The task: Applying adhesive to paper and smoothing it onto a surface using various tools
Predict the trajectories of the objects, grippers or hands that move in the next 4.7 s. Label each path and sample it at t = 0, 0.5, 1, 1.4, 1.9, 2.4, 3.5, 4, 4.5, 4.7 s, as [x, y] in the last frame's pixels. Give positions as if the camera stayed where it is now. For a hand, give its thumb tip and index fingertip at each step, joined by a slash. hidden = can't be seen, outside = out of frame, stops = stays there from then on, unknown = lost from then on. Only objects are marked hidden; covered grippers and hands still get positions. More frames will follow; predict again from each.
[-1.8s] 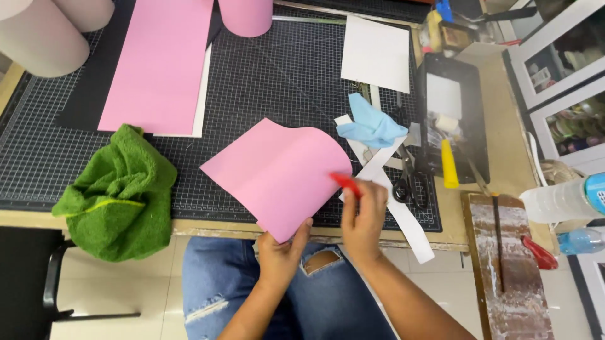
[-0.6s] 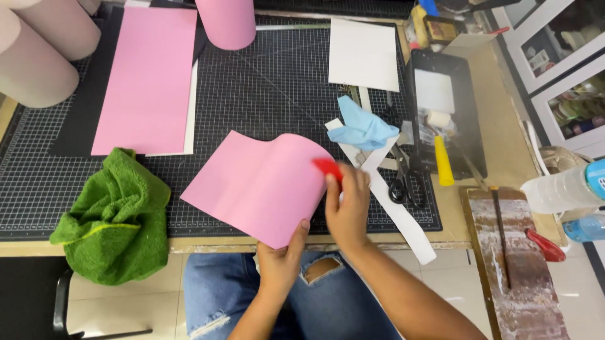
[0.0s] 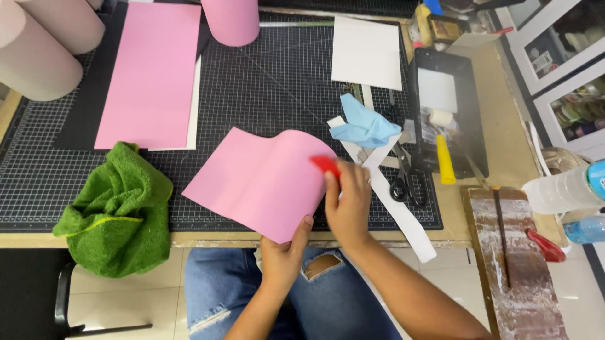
pink paper sheet wrapped around a tube: [267, 182] [264, 182] [265, 182] [264, 179] [264, 173] [265, 170] [266, 172] [271, 172] stops
red plastic scraper: [327, 166] [298, 199] [319, 175] [296, 197] [291, 204] [287, 205] [273, 205] [259, 179] [279, 220] [260, 206]
left hand: [308, 220]/[305, 215] [302, 222]/[304, 224] [315, 222]/[303, 206] [305, 225]/[302, 215] [297, 217]/[293, 206] [288, 218]/[282, 208] [292, 218]/[286, 208] [295, 228]/[290, 221] [299, 228]/[293, 216] [295, 229]/[289, 218]
right hand: [331, 173]/[331, 165] [306, 204]/[287, 192] [319, 181]/[321, 170] [297, 204]/[292, 188] [303, 196]/[293, 194] [299, 199]/[291, 195] [290, 197]/[275, 195] [270, 173]/[263, 170] [295, 215]/[280, 211] [277, 197]/[263, 195]

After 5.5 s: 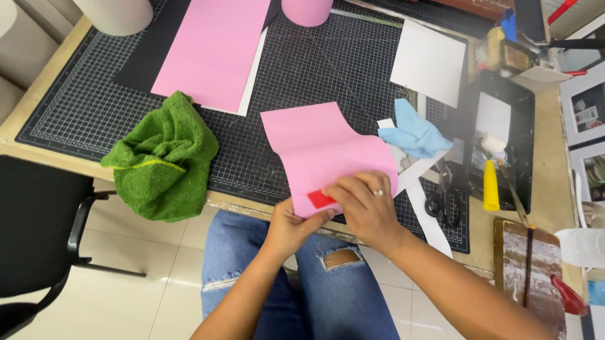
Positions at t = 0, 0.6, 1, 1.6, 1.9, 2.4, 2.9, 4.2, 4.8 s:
red plastic scraper: [321, 198] [323, 203] [349, 149] [332, 182] [333, 202] [369, 152] [342, 189] [383, 187] [386, 171]
left hand: [336, 216]/[330, 201] [337, 219]/[332, 205] [329, 223]/[325, 214] [330, 219]/[326, 210] [330, 220]/[326, 212] [326, 227]/[321, 222] [336, 217]/[325, 208] [333, 222]/[324, 212] [334, 231]/[326, 216]
right hand: [339, 196]/[327, 189] [343, 202]/[328, 194] [363, 151]/[351, 143] [351, 181]/[336, 175] [349, 201]/[338, 194] [379, 155]/[369, 147] [359, 188]/[346, 180] [399, 192]/[389, 182] [399, 175]/[391, 165]

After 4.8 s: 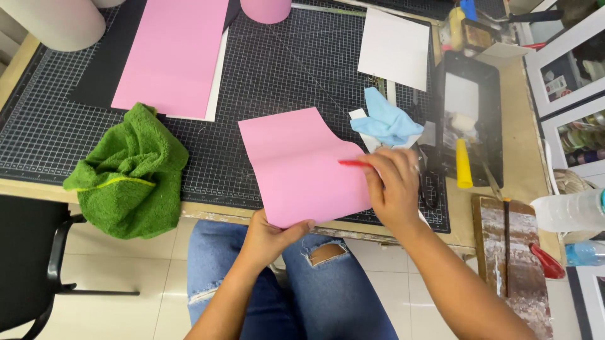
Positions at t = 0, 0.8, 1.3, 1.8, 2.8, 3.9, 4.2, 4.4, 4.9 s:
pink paper sheet wrapped around a tube: [302, 167] [302, 163] [306, 180] [310, 173] [314, 179] [314, 179] [300, 176] [297, 171] [296, 173]
red plastic scraper: [354, 163] [322, 209] [317, 157] [335, 205] [357, 142] [366, 211] [367, 167] [376, 176] [365, 173]
left hand: [312, 229]/[304, 215] [314, 223]/[308, 207] [309, 239]/[309, 225] [306, 235]/[302, 234] [307, 213]/[297, 201] [316, 225]/[312, 214] [326, 231]/[325, 221] [329, 228]/[325, 214] [334, 224]/[332, 214]
right hand: [367, 167]/[359, 157] [340, 208]/[326, 201] [329, 158]/[321, 150] [351, 205]/[338, 199] [363, 146]/[355, 138] [381, 215]/[373, 203] [377, 173]/[364, 161] [376, 182]/[370, 166] [370, 181]/[373, 162]

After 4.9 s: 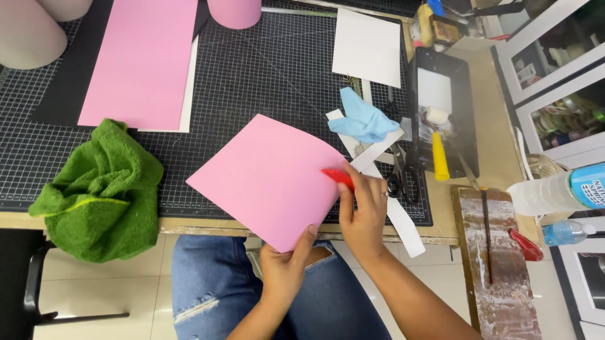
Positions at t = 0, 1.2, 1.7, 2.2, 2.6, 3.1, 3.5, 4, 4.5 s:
pink paper sheet wrapped around a tube: [271, 181] [275, 173] [277, 165] [275, 165] [271, 161] [274, 170] [275, 164] [274, 165] [270, 170]
red plastic scraper: [339, 178] [331, 162] [288, 202] [348, 164] [286, 203] [328, 156] [304, 180] [340, 158] [336, 154]
left hand: [312, 231]/[311, 220] [316, 226]/[308, 243] [314, 233]/[311, 235] [313, 224]/[307, 215] [301, 220]/[300, 213] [312, 220]/[310, 210] [311, 219]/[312, 211] [308, 222]/[304, 216] [313, 221]/[313, 227]
right hand: [344, 185]/[346, 166] [337, 172]/[342, 144] [302, 214]/[294, 184] [348, 169]/[351, 150] [298, 212]/[288, 193] [332, 164]/[332, 145] [311, 192]/[308, 173] [335, 163]/[336, 145] [342, 164]/[343, 143]

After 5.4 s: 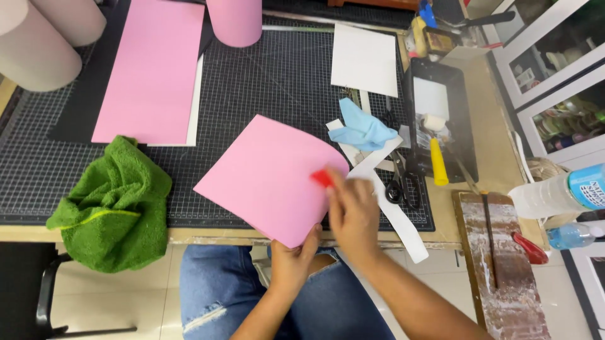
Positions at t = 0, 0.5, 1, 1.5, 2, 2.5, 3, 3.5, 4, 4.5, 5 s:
red plastic scraper: [322, 178] [340, 153] [345, 153] [354, 182] [325, 173] [311, 174] [274, 194] [266, 202] [280, 208] [285, 213] [328, 164]
left hand: [317, 228]/[316, 218] [319, 229]/[320, 229] [320, 234]/[320, 227] [299, 231]/[297, 226] [289, 224]/[284, 210] [290, 215]/[279, 209] [292, 221]/[282, 207] [292, 229]/[286, 211] [296, 232]/[290, 215] [301, 239]/[294, 219] [305, 232]/[305, 234]
right hand: [329, 190]/[327, 168] [350, 163]/[345, 142] [351, 163]/[351, 140] [367, 182]/[359, 175] [345, 173]/[331, 168] [325, 177]/[312, 171] [291, 192]/[279, 188] [284, 198]/[270, 194] [300, 206]/[286, 201] [303, 210]/[289, 205] [335, 172]/[335, 149]

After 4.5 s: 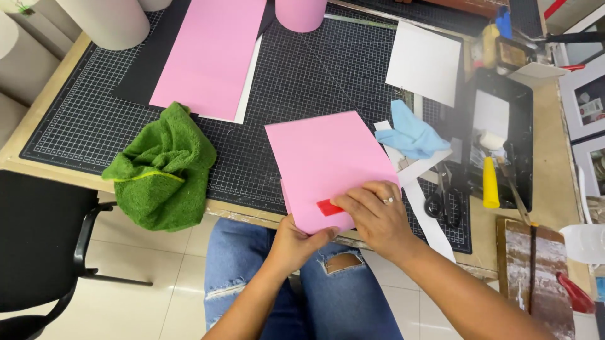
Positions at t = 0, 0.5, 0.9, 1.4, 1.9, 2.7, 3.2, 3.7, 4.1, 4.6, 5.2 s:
red plastic scraper: [330, 207] [385, 166] [384, 162] [393, 164] [382, 163] [347, 199] [376, 178] [397, 173] [409, 157] [371, 179] [386, 156]
left hand: [338, 236]/[333, 215] [344, 230]/[343, 231] [352, 230]/[340, 245] [349, 216]/[349, 213] [351, 224]/[349, 231] [352, 228]/[354, 222] [356, 228]/[358, 227] [355, 225]/[352, 211] [343, 215]/[334, 195] [346, 215]/[340, 195] [355, 229]/[348, 242]
right hand: [349, 208]/[336, 201] [390, 175]/[395, 152] [391, 171]/[394, 148] [397, 171]/[402, 150] [385, 173]/[390, 154] [364, 212]/[348, 190] [384, 192]/[380, 172] [398, 182]/[407, 162] [409, 163]/[414, 148] [375, 187]/[366, 170] [393, 167]/[394, 145]

